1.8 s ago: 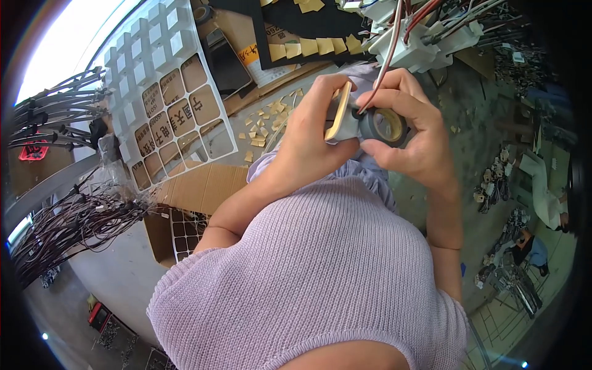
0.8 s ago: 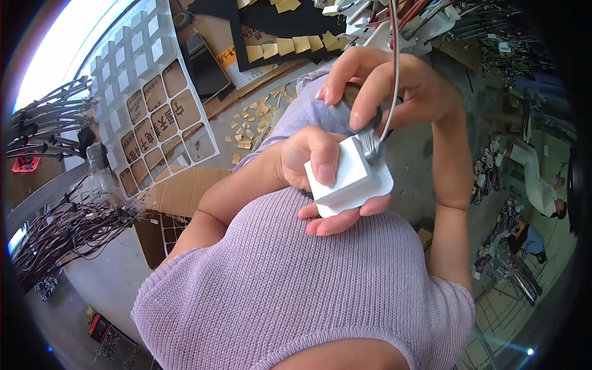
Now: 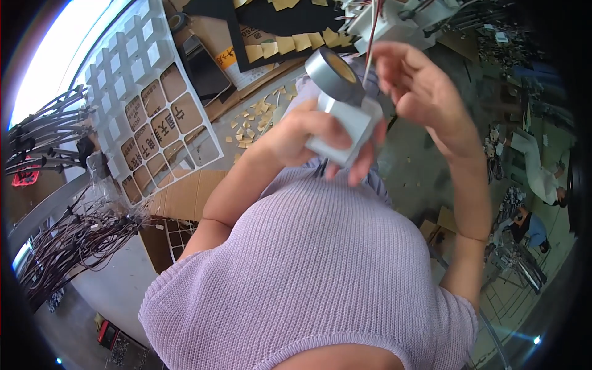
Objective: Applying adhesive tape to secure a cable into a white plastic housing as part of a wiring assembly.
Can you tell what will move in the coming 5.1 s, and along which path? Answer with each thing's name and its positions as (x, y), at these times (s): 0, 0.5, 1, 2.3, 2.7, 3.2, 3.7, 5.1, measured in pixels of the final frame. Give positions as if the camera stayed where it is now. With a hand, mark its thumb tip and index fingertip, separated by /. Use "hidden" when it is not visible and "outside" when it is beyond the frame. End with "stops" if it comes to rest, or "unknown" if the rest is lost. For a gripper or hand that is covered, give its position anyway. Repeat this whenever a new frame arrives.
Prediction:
roll of grey tape: (335, 76) (390, 111) (355, 97) (350, 85) (321, 116) hidden hidden (374, 9)
white plastic housing with cable: (343, 129) (340, 150) (343, 143) (341, 128) (303, 147) (297, 152) (321, 171) outside
left hand: (342, 138)/(375, 135) (317, 151)/(367, 179) (353, 149)/(369, 152) (348, 157)/(352, 137) (309, 179)/(322, 155) (300, 178)/(308, 140) (321, 178)/(338, 148) (386, 56)/(407, 41)
right hand: (416, 114)/(366, 59) (397, 140)/(362, 103) (372, 156)/(351, 60) (344, 99)/(344, 82) (314, 133)/(304, 112) (331, 161)/(332, 137) (358, 188)/(367, 177) (357, 18)/(361, 8)

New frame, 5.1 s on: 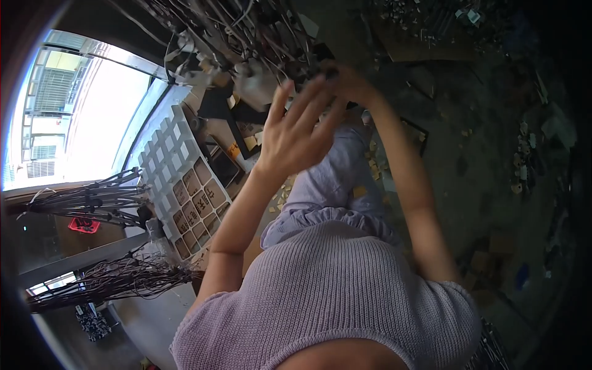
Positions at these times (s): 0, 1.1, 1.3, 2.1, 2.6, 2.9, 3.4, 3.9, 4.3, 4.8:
roll of grey tape: (327, 70) hidden hidden (381, 164) (385, 177) (407, 186) (379, 177) (379, 192) (360, 194) (356, 177)
white plastic housing with cable: hidden hidden hidden (337, 186) (331, 174) (325, 169) (347, 182) (349, 185) (348, 162) (348, 222)
bundle of cables with white housings: (250, 46) (271, 73) (239, 73) (262, 88) stops
left hand: (324, 118)/(331, 98) (325, 131)/(315, 101) (309, 132)/(292, 107) (347, 205)/(370, 163) (319, 163)/(363, 156) (318, 166)/(354, 146) (354, 202)/(353, 163) (356, 204)/(357, 165) (356, 176)/(349, 145) (329, 217)/(370, 253)
right hand: (317, 86)/(319, 75) (350, 89)/(347, 72) (349, 105)/(345, 93) (369, 185)/(383, 144) (389, 190)/(377, 161) (417, 195)/(389, 163) (363, 200)/(377, 155) (371, 217)/(363, 173) (356, 220)/(367, 140) (374, 190)/(343, 157)

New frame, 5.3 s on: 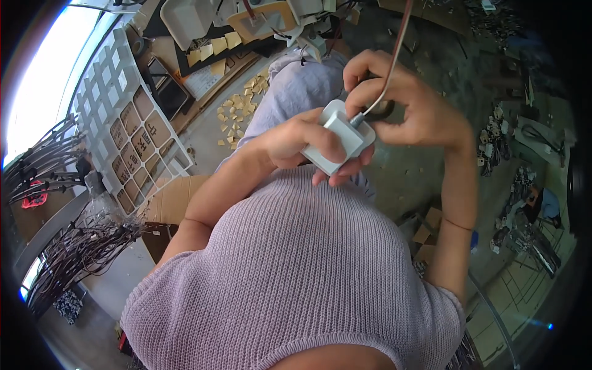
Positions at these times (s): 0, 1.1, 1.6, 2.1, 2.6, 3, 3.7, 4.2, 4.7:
roll of grey tape: (377, 105) (403, 103) (396, 108) (349, 65) (369, 119) (344, 102) (369, 17) (381, 61) (389, 118)
white plastic housing with cable: (339, 138) (350, 128) (353, 137) (344, 107) (321, 123) (310, 137) hidden hidden hidden
white plastic housing with cable: hidden hidden hidden hidden hidden hidden (172, 79) (353, 82) (321, 88)
left hand: (339, 156)/(365, 162) (324, 119)/(371, 163) (358, 80)/(381, 148) (363, 118)/(349, 91) (336, 111)/(343, 112) (323, 116)/(330, 115) (177, 80)/(166, 58) (339, 111)/(343, 70) (338, 113)/(337, 77)
right hand: (378, 124)/(361, 114) (401, 142)/(379, 99) (391, 141)/(379, 66) (398, 107)/(377, 83) (362, 121)/(359, 108) (322, 106)/(320, 90) (360, 42)/(359, 36) (331, 133)/(336, 112) (387, 130)/(376, 100)

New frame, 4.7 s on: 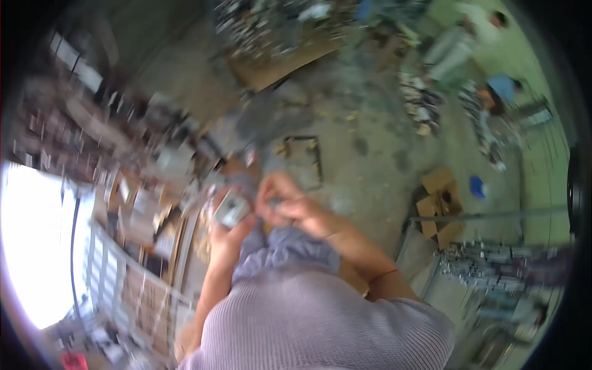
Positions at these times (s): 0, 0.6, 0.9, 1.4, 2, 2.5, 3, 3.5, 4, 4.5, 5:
roll of grey tape: (276, 203) (269, 211) (264, 216) (234, 213) (241, 219) (268, 205) (237, 236) (258, 212) (271, 206) (251, 215) (224, 197)
white plastic housing with cable: (231, 210) (248, 222) (243, 216) (254, 253) (259, 262) (252, 218) (252, 272) (248, 218) (257, 247) (259, 250) (244, 239)
left hand: (251, 220)/(238, 193) (265, 231)/(245, 202) (259, 224)/(238, 196) (252, 254)/(287, 250) (252, 262)/(294, 278) (265, 231)/(263, 217) (238, 251)/(283, 281) (264, 228)/(266, 224) (259, 243)/(283, 241) (250, 222)/(270, 221) (237, 214)/(247, 211)
right hand: (276, 213)/(262, 196) (272, 236)/(254, 201) (276, 243)/(246, 213) (257, 207)/(228, 181) (264, 235)/(260, 235) (272, 225)/(254, 209) (279, 261)/(222, 233) (268, 200)/(259, 208) (281, 224)/(254, 211) (253, 227)/(231, 180) (259, 190)/(245, 190)

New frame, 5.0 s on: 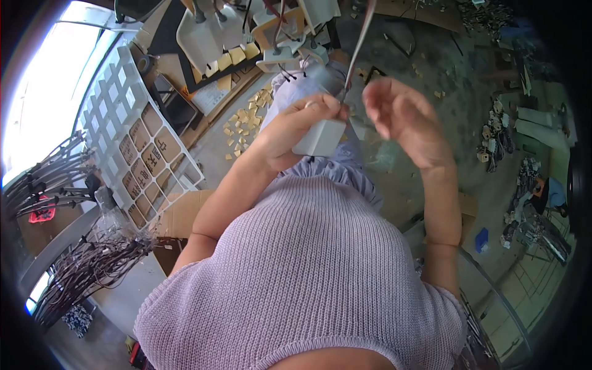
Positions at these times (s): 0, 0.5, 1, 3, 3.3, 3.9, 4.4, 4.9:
roll of grey tape: (326, 79) (353, 107) (319, 95) hidden hidden hidden hidden (400, 120)
white plastic housing with cable: (320, 135) (306, 148) (294, 151) hidden hidden hidden hidden hidden
white plastic housing with cable: hidden hidden hidden (367, 92) (357, 89) (358, 93) (332, 76) (326, 78)
left hand: (332, 105)/(341, 108) (323, 111)/(334, 122) (304, 125)/(315, 132) (353, 68)/(389, 64) (345, 55)/(384, 58) (365, 99)/(358, 58) (339, 87)/(342, 49) (342, 100)/(340, 59)
right hand: (401, 99)/(359, 86) (362, 126)/(361, 106) (297, 113)/(302, 83) (394, 143)/(384, 143) (361, 149)/(350, 136) (348, 143)/(338, 135) (343, 132)/(337, 119) (388, 125)/(398, 105)

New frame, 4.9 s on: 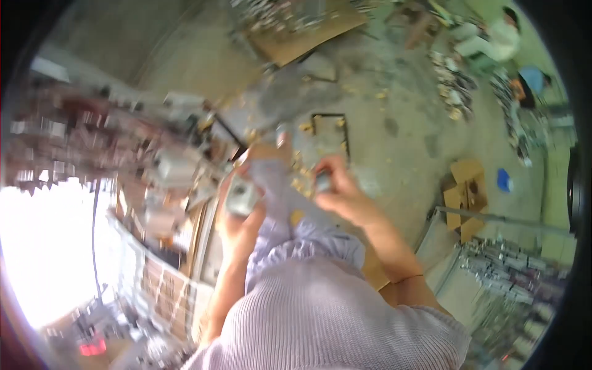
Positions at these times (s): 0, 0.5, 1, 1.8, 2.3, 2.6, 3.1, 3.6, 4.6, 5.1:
roll of grey tape: (323, 182) (280, 201) (292, 220) (281, 220) (289, 225) (295, 212) (295, 188) (297, 224) (266, 195) (275, 231)
white plastic housing with cable: (241, 196) (260, 214) (266, 220) (262, 209) (268, 214) (264, 212) (267, 212) (274, 215) (285, 240) (286, 279)
left hand: (262, 205)/(244, 170) (277, 227)/(260, 187) (281, 237)/(269, 193) (282, 219)/(257, 187) (295, 234)/(290, 198) (286, 223)/(274, 188) (284, 226)/(270, 190) (291, 227)/(271, 192) (282, 252)/(315, 230) (266, 283)/(323, 294)
right hand: (313, 196)/(316, 169) (282, 233)/(266, 186) (304, 245)/(266, 215) (295, 253)/(259, 196) (279, 220)/(273, 164) (282, 209)/(279, 171) (293, 212)/(292, 173) (300, 248)/(282, 204) (288, 217)/(266, 184) (305, 242)/(283, 228)

